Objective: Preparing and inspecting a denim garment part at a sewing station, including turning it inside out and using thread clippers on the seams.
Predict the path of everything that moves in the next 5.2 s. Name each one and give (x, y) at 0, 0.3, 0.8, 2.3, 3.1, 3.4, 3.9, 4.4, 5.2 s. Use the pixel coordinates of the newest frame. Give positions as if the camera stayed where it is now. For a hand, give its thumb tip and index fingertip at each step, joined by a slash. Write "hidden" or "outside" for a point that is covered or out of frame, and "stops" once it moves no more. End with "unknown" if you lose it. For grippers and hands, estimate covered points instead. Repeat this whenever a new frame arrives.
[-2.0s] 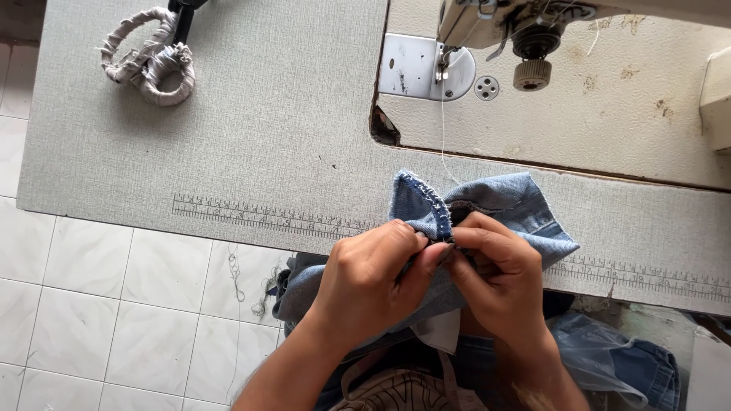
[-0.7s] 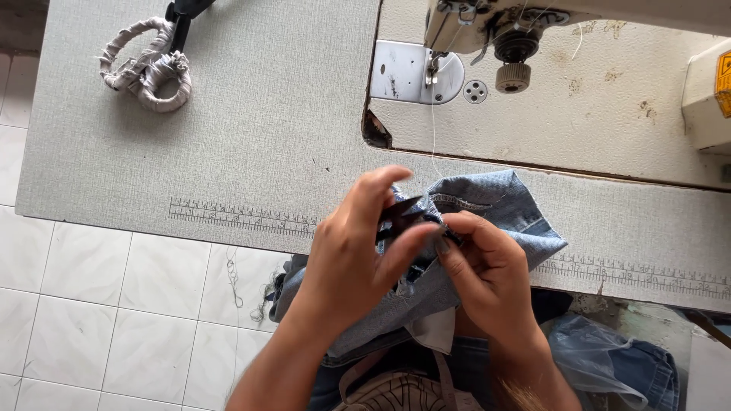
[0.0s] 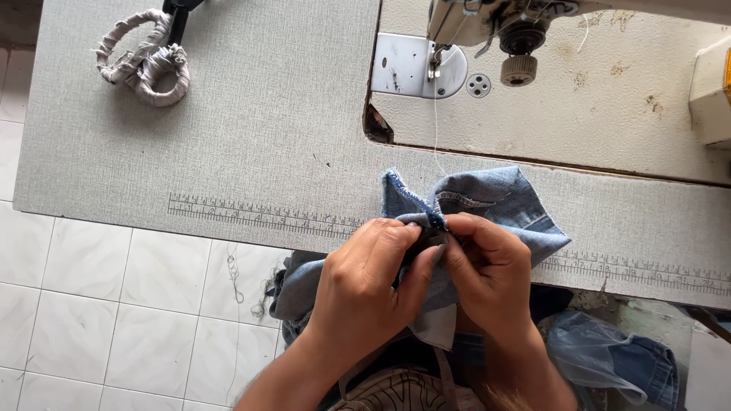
light blue denim garment: (436, 263) (435, 268) (434, 273) (436, 270) (435, 270) (433, 270) (425, 271) (417, 270) (432, 289)
black thread clippers: (411, 253) (410, 248) (407, 255) (406, 264) (406, 257) (397, 260) (383, 228) (352, 234) (403, 318)
left hand: (433, 248)/(419, 235) (431, 235)/(417, 237) (435, 238)/(419, 240) (423, 257)/(416, 236) (430, 241)/(421, 239) (429, 235)/(407, 247) (429, 239)/(423, 198) (391, 223)/(394, 224) (421, 317)/(418, 297)
right hand: (444, 236)/(438, 228) (437, 237)/(430, 234) (447, 234)/(432, 232) (441, 235)/(434, 225) (438, 242)/(442, 243) (436, 239)/(437, 241) (434, 240)/(434, 237) (449, 290)/(440, 263) (478, 257)/(477, 245)

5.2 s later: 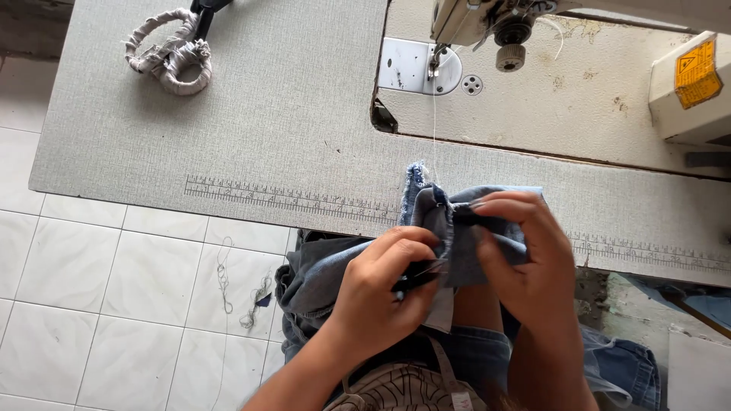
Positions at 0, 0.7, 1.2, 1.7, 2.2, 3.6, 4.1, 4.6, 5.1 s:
light blue denim garment: (440, 251) (407, 256) (443, 257) (451, 254) (456, 254) (449, 260) (442, 257) (444, 254) (452, 256)
black thread clippers: (413, 277) (339, 193) (423, 226) (442, 219) (452, 217) hidden (421, 202) (449, 197) (455, 207)
left hand: (430, 277)/(428, 257) (370, 206)/(347, 179) (439, 229)/(428, 212) (449, 221)/(437, 213) (460, 219)/(444, 214) (474, 214)/(440, 221) (441, 214)/(452, 194) (455, 214)/(447, 180) (466, 212)/(446, 201)
right hand: (480, 222)/(479, 211) (453, 228)/(451, 214) (455, 228)/(471, 182) (460, 225)/(482, 181) (461, 223)/(482, 179) (457, 226)/(481, 186) (461, 227)/(480, 187) (470, 219)/(463, 209) (466, 219)/(461, 208)

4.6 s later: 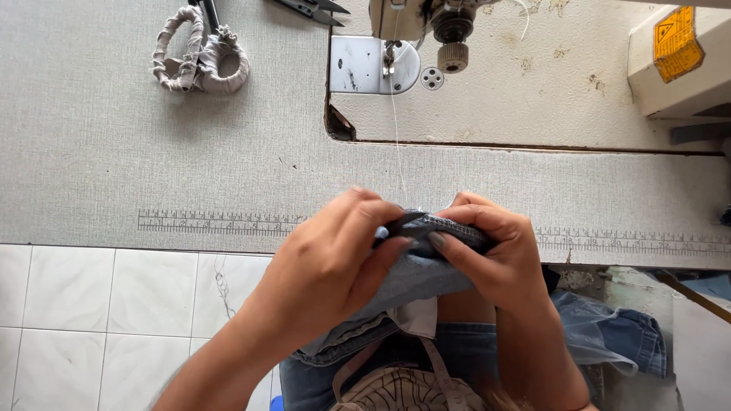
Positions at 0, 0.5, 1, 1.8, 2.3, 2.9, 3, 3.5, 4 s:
light blue denim garment: (405, 283) (415, 282) (419, 284) (420, 283) (423, 285) (430, 284) stops
black thread clippers: (400, 226) (410, 234) (415, 234) (419, 235) (429, 235) stops
left hand: (407, 245)/(397, 207) (421, 240)/(401, 227) (426, 239)/(404, 227) (426, 240)/(400, 235) (439, 238)/(414, 236) (433, 241)/(412, 236) (432, 239)/(410, 237) stops

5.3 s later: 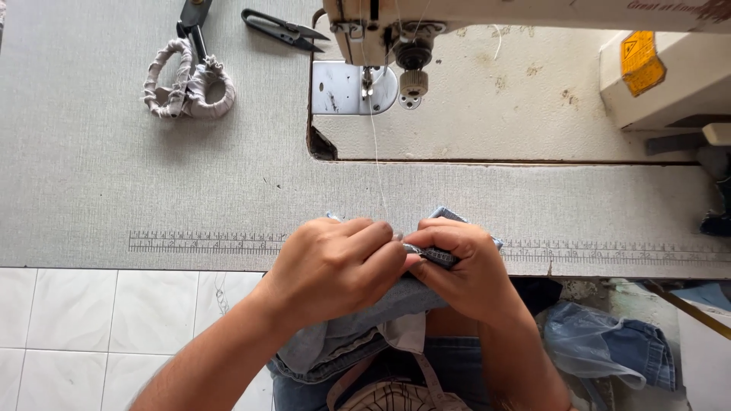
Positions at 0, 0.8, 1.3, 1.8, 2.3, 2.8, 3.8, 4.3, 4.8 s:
light blue denim garment: (388, 306) (382, 309) (376, 297) (389, 299) (396, 302) (400, 299) stops
black thread clippers: hidden (384, 253) (350, 226) (386, 251) (396, 253) (406, 247) (404, 248) (410, 244) (410, 245)
left hand: (410, 251)/(376, 265) (410, 262)/(385, 242) (367, 241)/(359, 213) (393, 259)/(373, 244) (402, 258)/(383, 247) (410, 249)/(383, 254) (410, 253)/(390, 246) (418, 249)/(390, 253) (413, 251)/(389, 249)
right hand: (400, 259)/(400, 254) (400, 257)/(395, 253) (411, 253)/(415, 251) (412, 246)/(406, 237) (414, 246)/(406, 238) (411, 248)/(404, 242) (415, 244)/(407, 236) stops

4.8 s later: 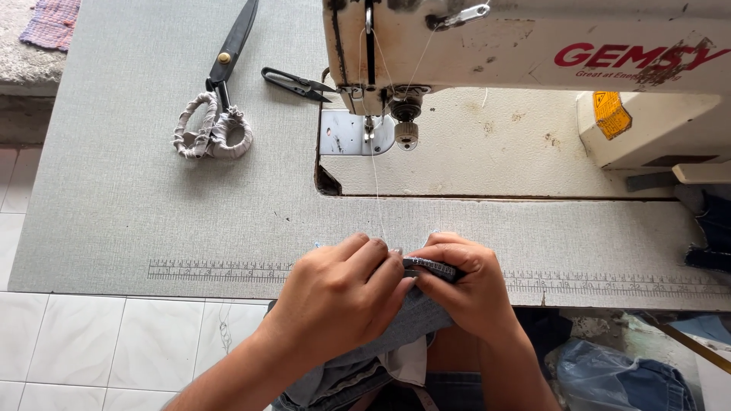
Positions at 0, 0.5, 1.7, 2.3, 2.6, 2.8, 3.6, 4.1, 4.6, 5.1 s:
light blue denim garment: (405, 323) (402, 329) (388, 325) (375, 317) (389, 325) (387, 317) (418, 326) (429, 328) stops
black thread clippers: (408, 272) (401, 279) (323, 311) (347, 276) (361, 293) (365, 276) (417, 285) (424, 286) stops
left hand: (410, 277)/(389, 275) (418, 279)/(391, 278) (361, 306)/(353, 302) (341, 278)/(356, 256) (376, 286)/(378, 262) (375, 278)/(377, 255) (419, 291)/(410, 275) (427, 289)/(413, 282) (434, 285)/(417, 285) (435, 288)/(416, 276)
right hand: (413, 272)/(404, 264) (405, 277)/(405, 272) (426, 306)/(437, 300) (414, 300)/(422, 272) (429, 292)/(431, 286) (431, 290)/(436, 280) (429, 281)/(425, 274) (431, 282)/(427, 275) (425, 287)/(425, 281) (426, 289)/(426, 279)

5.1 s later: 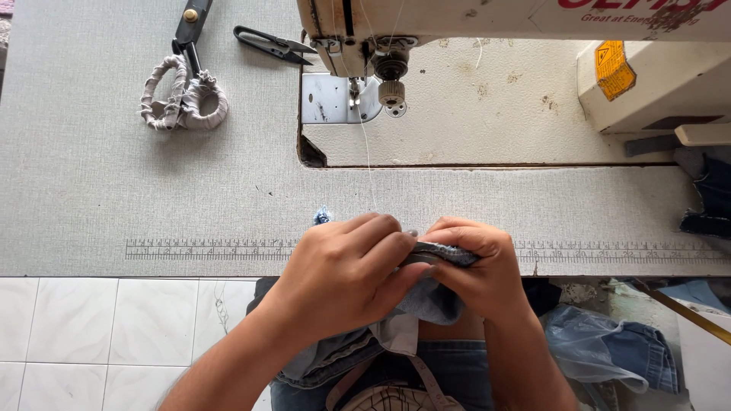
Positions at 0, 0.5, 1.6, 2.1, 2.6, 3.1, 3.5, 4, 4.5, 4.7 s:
light blue denim garment: (417, 303) (403, 289) (416, 299) (417, 299) (418, 301) (419, 302) (418, 305) (416, 302) (422, 304) (421, 303)
black thread clippers: (413, 257) (380, 239) (404, 260) (405, 263) (403, 266) (422, 263) (399, 270) (420, 257) (428, 263) (425, 261)
left hand: (425, 262)/(405, 251) (393, 253)/(393, 216) (422, 259)/(421, 245) (426, 255)/(415, 258) (427, 257)/(412, 261) (430, 260)/(404, 267) (432, 261)/(413, 265) (421, 260)/(404, 260) (438, 263)/(419, 264) (435, 261)/(419, 260)
right hand: (417, 262)/(417, 252) (430, 252)/(433, 240) (432, 253)/(430, 249) (426, 263)/(424, 257) (426, 264)/(424, 258) (428, 266)/(427, 261) (428, 269)/(426, 266) (430, 262)/(429, 260) (437, 267)/(432, 261) (429, 269)/(428, 265)

